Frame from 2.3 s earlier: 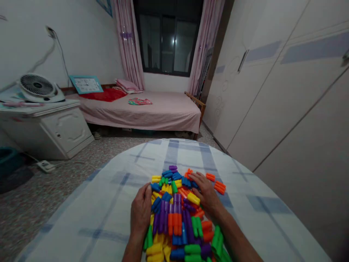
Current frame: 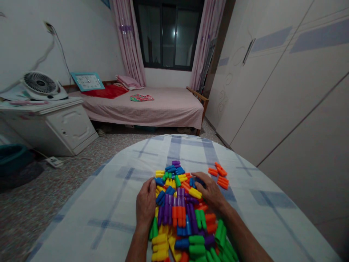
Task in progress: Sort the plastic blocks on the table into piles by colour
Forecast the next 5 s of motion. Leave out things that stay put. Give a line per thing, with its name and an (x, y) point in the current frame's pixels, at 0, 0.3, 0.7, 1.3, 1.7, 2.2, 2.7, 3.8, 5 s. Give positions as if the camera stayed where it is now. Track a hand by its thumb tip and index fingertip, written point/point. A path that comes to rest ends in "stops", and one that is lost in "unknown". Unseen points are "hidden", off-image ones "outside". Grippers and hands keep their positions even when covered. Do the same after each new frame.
orange block: hidden hidden hidden (191, 188) (206, 170) (190, 175) (181, 181) (220, 167) hidden
yellow block: (182, 178) (182, 178) (182, 178) (184, 183) (198, 169) (182, 178) (173, 187) (175, 181) (175, 181)
left hand: (154, 181)/(157, 178) (155, 182)/(156, 178) (154, 181)/(156, 179) (155, 182)/(156, 179) (155, 182)/(156, 179) (168, 187)/(164, 173) (174, 192)/(172, 181) (153, 182)/(150, 177) (153, 182)/(152, 178)
right hand: (197, 182)/(192, 176) (194, 181)/(190, 174) (194, 181)/(188, 180) (192, 192)/(189, 187) (207, 172)/(206, 170) (193, 176)/(191, 175) (184, 186)/(181, 180) (193, 180)/(192, 175) (223, 171)/(226, 166)

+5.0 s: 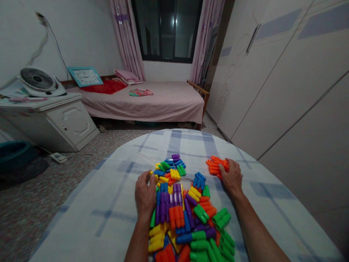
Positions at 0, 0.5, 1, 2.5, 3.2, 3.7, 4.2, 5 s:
bunch of blue blocks: (199, 180) (199, 180) (199, 180) (232, 202) (246, 206) stops
bunch of blue blocks: (178, 163) (178, 163) (178, 163) (178, 163) (178, 163) (178, 163) (181, 167) (171, 165)
right hand: (222, 164)/(225, 159) (217, 165)/(221, 158) (218, 159)/(215, 153) (228, 189)/(228, 188) (219, 176)/(227, 164) (192, 167)/(183, 161) (184, 172)/(182, 165) (172, 169)/(167, 163)

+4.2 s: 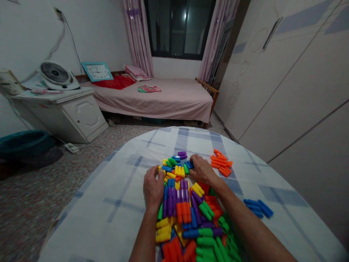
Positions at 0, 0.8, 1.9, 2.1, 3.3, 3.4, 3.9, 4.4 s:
bunch of blue blocks: (189, 164) (179, 162) (249, 194) (250, 194) (259, 197) stops
blue block: (167, 169) (167, 169) (167, 169) (167, 169) (167, 169) (167, 169) (171, 169) (226, 164)
left hand: (161, 171)/(160, 167) (161, 171)/(160, 166) (161, 171)/(160, 167) (161, 170)/(160, 166) (165, 173)/(164, 169) (164, 173)/(164, 169) stops
right hand: (191, 169)/(189, 162) (179, 165)/(174, 160) (246, 190)/(244, 186) (245, 188)/(244, 183) (188, 167)/(184, 163) (182, 165)/(178, 162) (170, 172)/(170, 167) (227, 165)/(224, 160)

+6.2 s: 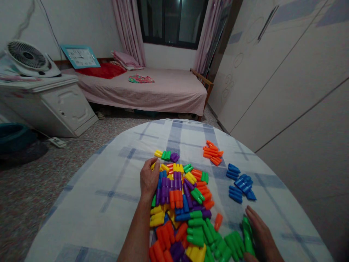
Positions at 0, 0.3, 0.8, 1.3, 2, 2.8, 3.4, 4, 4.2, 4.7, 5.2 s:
bunch of orange blocks: (213, 153) (213, 153) (213, 153) (201, 147) (198, 148) stops
bunch of green blocks: (232, 244) (200, 222) (199, 209) stops
yellow block: (158, 154) (158, 154) (158, 154) (158, 154) (158, 154) (158, 154) (158, 154) (158, 154) (162, 154) (148, 158) (152, 159)
left hand: (158, 161)/(158, 159) (158, 161)/(158, 159) (158, 161)/(158, 159) (158, 161)/(158, 160) (158, 161)/(158, 159) (157, 163)/(159, 160) (156, 164)/(158, 160) (149, 158)/(153, 148) (158, 158)/(164, 151) (143, 154)/(139, 156) (154, 159)/(153, 151)
right hand: (241, 243)/(244, 211) (199, 239)/(208, 200) (217, 163)/(219, 151) (202, 145)/(203, 142) (205, 170)/(203, 162) (204, 167)/(200, 164) (217, 176)/(211, 170) (214, 175)/(208, 171) stops

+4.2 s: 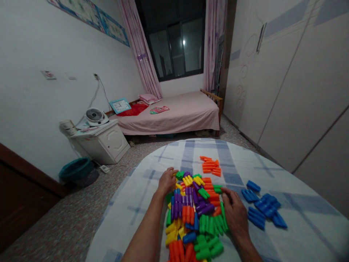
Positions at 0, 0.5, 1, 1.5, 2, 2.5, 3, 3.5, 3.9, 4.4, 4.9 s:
yellow block: (188, 180) (188, 180) (188, 180) (188, 180) (191, 178) (192, 178) (183, 172) (162, 178) (165, 178) hidden hidden
yellow block: (174, 174) (163, 178) (164, 179) (167, 179) stops
left hand: (173, 178)/(178, 171) (160, 175)/(158, 176) (169, 179)/(168, 172) (180, 190)/(182, 184) (187, 183)/(192, 174) (193, 185)/(193, 175) (183, 177)/(184, 169) (168, 179)/(165, 171) (169, 178)/(170, 175) (176, 169)/(178, 166) (199, 175)/(202, 174)

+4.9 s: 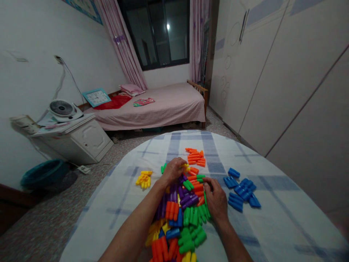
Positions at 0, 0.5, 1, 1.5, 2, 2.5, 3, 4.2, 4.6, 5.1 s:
yellow block: (187, 168) (159, 185) (166, 186) (167, 188) (134, 175) (141, 172) hidden hidden hidden hidden
left hand: (184, 167)/(187, 166) (165, 185)/(165, 185) (169, 192)/(169, 190) (171, 193)/(170, 189) (145, 171)/(144, 169) (152, 180)/(147, 170) (150, 179)/(145, 171) (151, 180)/(147, 168) (154, 183)/(157, 177) (157, 183)/(161, 180)

